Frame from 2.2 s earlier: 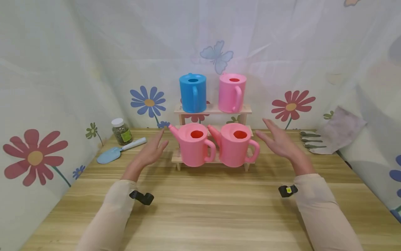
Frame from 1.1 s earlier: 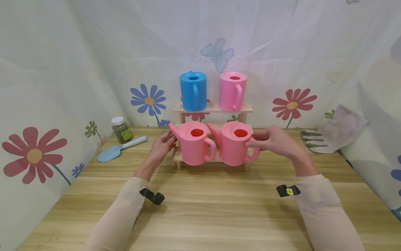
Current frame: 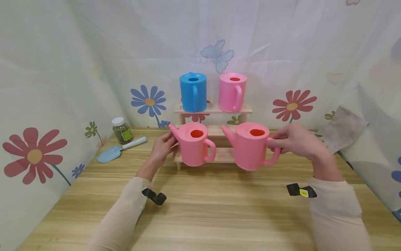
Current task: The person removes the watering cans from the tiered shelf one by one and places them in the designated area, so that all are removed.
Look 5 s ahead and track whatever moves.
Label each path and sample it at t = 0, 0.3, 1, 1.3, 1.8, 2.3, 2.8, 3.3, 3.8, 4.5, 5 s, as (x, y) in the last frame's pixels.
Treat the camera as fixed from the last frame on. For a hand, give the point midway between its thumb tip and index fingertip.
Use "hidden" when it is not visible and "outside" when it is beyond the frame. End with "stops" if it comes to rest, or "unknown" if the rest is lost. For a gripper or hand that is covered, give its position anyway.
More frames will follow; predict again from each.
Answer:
coral pink watering can: (251, 146) (274, 146) (279, 141) (266, 139) (261, 134) (257, 131) (257, 130) (257, 133) stops
right hand: (261, 146) (285, 144) (284, 140) (271, 138) (263, 134) (259, 134) (259, 133) (249, 123) (209, 142) (203, 141) (207, 141)

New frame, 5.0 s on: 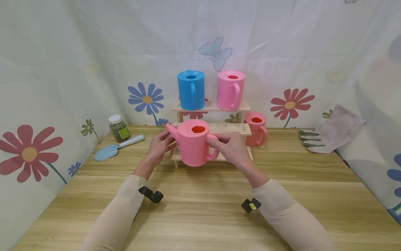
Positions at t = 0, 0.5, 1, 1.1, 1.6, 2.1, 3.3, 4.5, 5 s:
coral pink watering can: (194, 142) (221, 123) (270, 104) (280, 101) (289, 116) (280, 128) (276, 130) (283, 125) (283, 125)
right hand: (204, 140) (235, 120) (288, 106) (298, 103) (297, 116) (286, 126) (280, 127) (266, 109) (254, 107)

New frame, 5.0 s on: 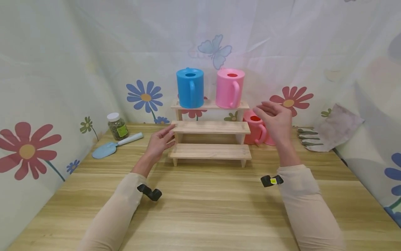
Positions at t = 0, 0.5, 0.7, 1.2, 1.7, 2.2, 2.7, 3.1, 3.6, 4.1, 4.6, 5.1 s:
light pink watering can: (230, 88) (230, 88) (230, 88) (230, 88) (229, 88) (236, 90) (261, 106) (277, 121) (277, 143) (268, 148) (264, 149) (264, 148)
right hand: (253, 106) (236, 92) (231, 88) (229, 84) (231, 86) (241, 88) (269, 106) (288, 119) (286, 133) (273, 140) (271, 148) (270, 151)

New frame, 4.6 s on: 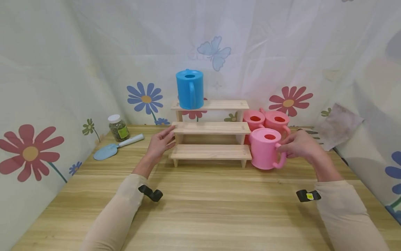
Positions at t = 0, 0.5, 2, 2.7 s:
light pink watering can: (264, 149) (264, 148) (268, 137) (268, 137)
right hand: (271, 148) (270, 151) (207, 98) (185, 90)

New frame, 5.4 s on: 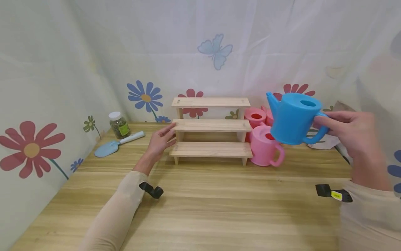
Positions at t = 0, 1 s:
blue watering can: (295, 119) (299, 147)
right hand: (313, 116) (309, 137)

